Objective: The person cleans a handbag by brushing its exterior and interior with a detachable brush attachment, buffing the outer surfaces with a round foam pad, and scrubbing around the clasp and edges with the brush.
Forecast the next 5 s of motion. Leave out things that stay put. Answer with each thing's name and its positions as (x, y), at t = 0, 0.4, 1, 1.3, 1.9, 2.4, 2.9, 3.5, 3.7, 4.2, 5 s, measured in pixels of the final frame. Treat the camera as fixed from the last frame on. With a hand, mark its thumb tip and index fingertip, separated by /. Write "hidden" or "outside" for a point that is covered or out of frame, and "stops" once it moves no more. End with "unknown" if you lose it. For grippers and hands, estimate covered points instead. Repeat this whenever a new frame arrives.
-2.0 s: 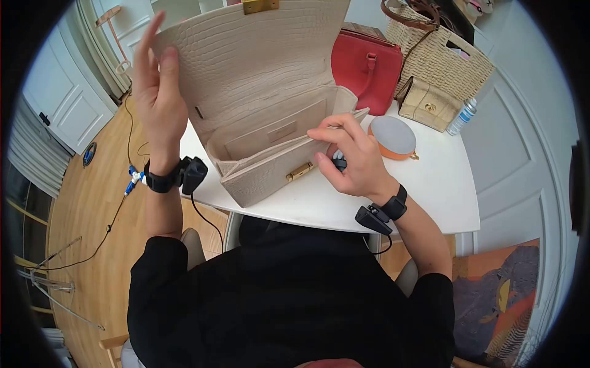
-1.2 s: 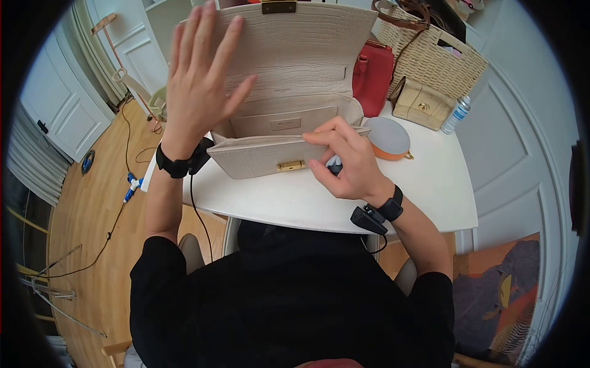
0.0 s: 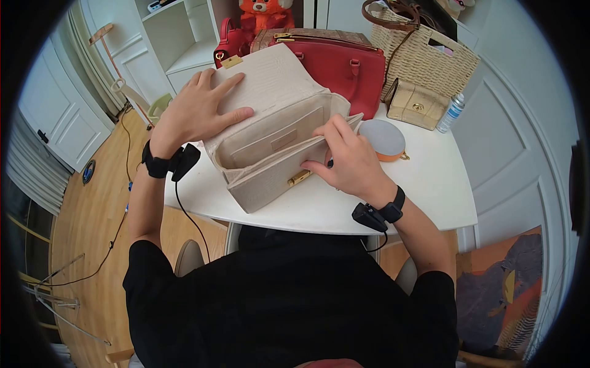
beige crocodile-pattern handbag: (275, 133) (274, 146) (279, 156) (282, 158) (284, 161) (297, 171) (315, 182) stops
left hand: (250, 114)/(237, 76) (242, 121)/(234, 100) (250, 132)/(257, 127) (254, 138)/(262, 130) (253, 147)/(245, 136) (258, 189)/(284, 136) (305, 193)/(318, 184) (296, 183)/(306, 183) (297, 181)/(303, 182) (290, 184)/(280, 181) (286, 183)/(332, 166)
right hand: (308, 165)/(317, 135) (310, 166)/(323, 139) (310, 166)/(322, 139) (312, 167)/(325, 140) (319, 166)/(327, 140) (332, 151)/(334, 137) (348, 123)/(341, 140) (343, 127)/(335, 138) (344, 128)/(336, 139) (352, 130)/(348, 143) (346, 129)/(323, 102)

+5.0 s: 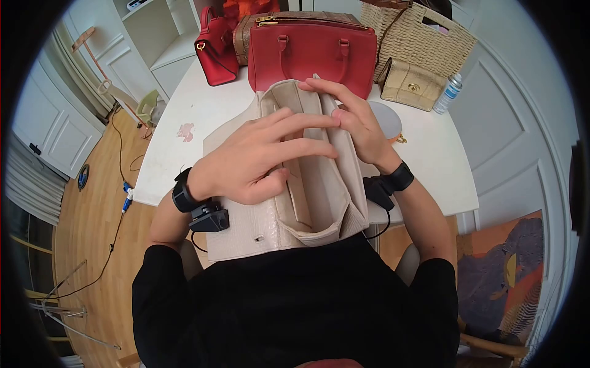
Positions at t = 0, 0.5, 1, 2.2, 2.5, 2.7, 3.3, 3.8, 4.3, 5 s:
beige crocodile-pattern handbag: (300, 175) (298, 179) (296, 177) (293, 172) (293, 173) (293, 174) (296, 174) (293, 163) (270, 155) (256, 134)
left hand: (273, 176)/(321, 156) (285, 175)/(304, 160) (284, 175)/(297, 165) (266, 163)/(287, 156) (272, 170)/(293, 156) (273, 165)/(288, 160) (274, 171)/(288, 161) (283, 256)/(332, 222) (235, 234)/(253, 216) (180, 171)/(215, 162)
right hand: (336, 113)/(309, 85) (330, 114)/(305, 89) (328, 116)/(302, 100) (333, 117)/(304, 112) (332, 116)/(303, 111) (333, 116)/(303, 111) (331, 116)/(303, 112) (332, 115)/(306, 114) (315, 139)/(301, 120) (310, 144)/(295, 116)

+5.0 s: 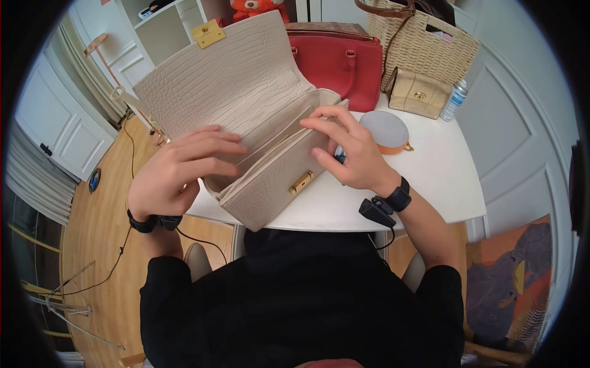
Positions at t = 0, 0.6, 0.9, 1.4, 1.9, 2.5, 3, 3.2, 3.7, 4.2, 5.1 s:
beige crocodile-pattern handbag: (267, 143) (278, 152) (273, 148) (267, 131) (264, 120) (266, 128) (272, 123) (275, 135) (281, 139) (278, 134) (275, 147)
left hand: (195, 176)/(229, 169) (247, 211)/(261, 168) (232, 163)/(241, 124) (212, 73)/(239, 34) (238, 27)/(220, 26) (251, 20)/(235, 32) (237, 32)/(239, 40) (241, 69)/(249, 63) (256, 155)/(245, 127) (249, 121)/(247, 112) (261, 153)/(270, 134)
right hand: (319, 153)/(304, 126) (322, 149)/(312, 128) (322, 149)/(312, 130) (319, 156)/(303, 133) (317, 160)/(301, 134) (318, 160)/(302, 135) (317, 160)/(302, 134) (318, 160)/(302, 134) (321, 159)/(310, 141) (344, 125)/(341, 125) (328, 133)/(326, 115)

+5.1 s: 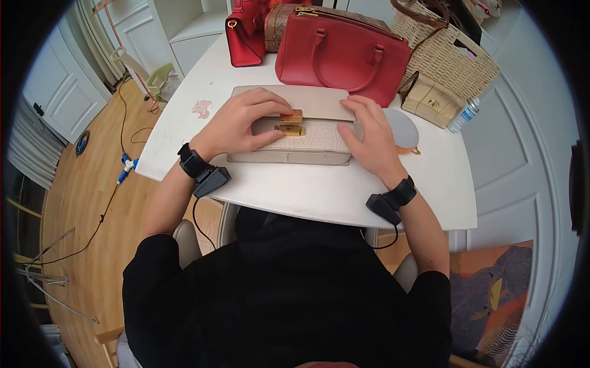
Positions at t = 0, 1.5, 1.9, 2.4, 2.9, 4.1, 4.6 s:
left hand: (273, 132)/(287, 112) (273, 131)/(284, 117) (278, 126)/(285, 115) (271, 123)/(265, 119) (270, 134)/(272, 129) stops
right hand: (346, 122)/(347, 104) (310, 130)/(299, 116) (313, 130)/(310, 123) (310, 133)/(311, 129) (309, 133)/(311, 131) (309, 132)/(312, 130) (308, 131)/(308, 122)

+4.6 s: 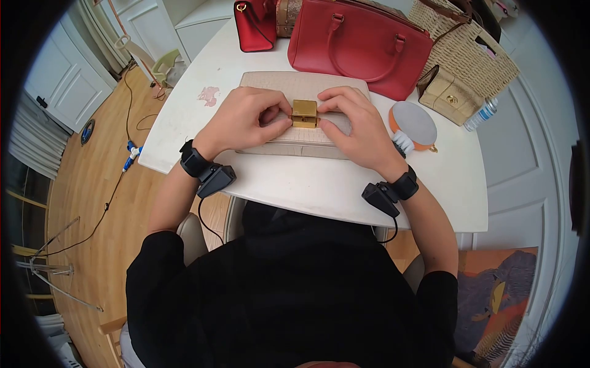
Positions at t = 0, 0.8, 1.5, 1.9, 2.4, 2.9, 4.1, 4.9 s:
beige crocodile-pattern handbag: (304, 114) (304, 116) (304, 116) (304, 117) (303, 116) (303, 116) (302, 115) (307, 94)
left hand: (283, 122)/(282, 116) (286, 124)/(300, 105) (274, 123)/(296, 115) (272, 122)/(293, 120) (276, 122)/(294, 111) (281, 124)/(296, 106) (262, 88)/(250, 70) (222, 75)/(214, 49)
right hand: (325, 124)/(325, 114) (324, 125)/(316, 110) (328, 124)/(316, 118) (327, 127)/(316, 123) (332, 123)/(324, 114) (331, 125)/(327, 118) (349, 97)/(367, 78) (380, 90)/(399, 63)

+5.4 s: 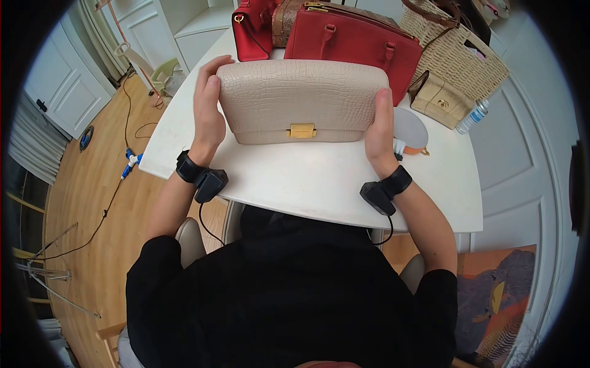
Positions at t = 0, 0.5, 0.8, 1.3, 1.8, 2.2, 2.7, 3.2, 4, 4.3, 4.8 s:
beige crocodile-pattern handbag: (302, 101) (301, 106) (302, 107) (301, 115) (327, 132) (320, 142) (326, 120) (325, 113) (319, 122) (325, 120) (326, 124)
round gray and orange foam pad: (410, 131) (410, 131) (410, 131) (410, 131) (410, 131) (410, 131) (406, 126) (423, 67) (328, 56) (358, 56) (365, 59)
left hand: (212, 74)/(228, 58) (207, 81)/(241, 72) (214, 86)/(243, 75) (228, 104)/(257, 82) (260, 181)/(317, 113) (294, 134)/(303, 77) (304, 121)/(295, 68) (303, 109)/(292, 77) (304, 113)/(309, 75) (302, 116)/(311, 81) (306, 122)/(300, 101)
right hand: (382, 89)/(371, 72) (384, 92)/(377, 70) (387, 95)/(373, 75) (382, 87)/(377, 70) (358, 90)/(357, 68) (339, 115)/(332, 102) (394, 127)/(404, 99) (452, 67)/(455, 59) (324, 81)/(326, 33) (359, 80)/(343, 35) (337, 71)/(345, 39)

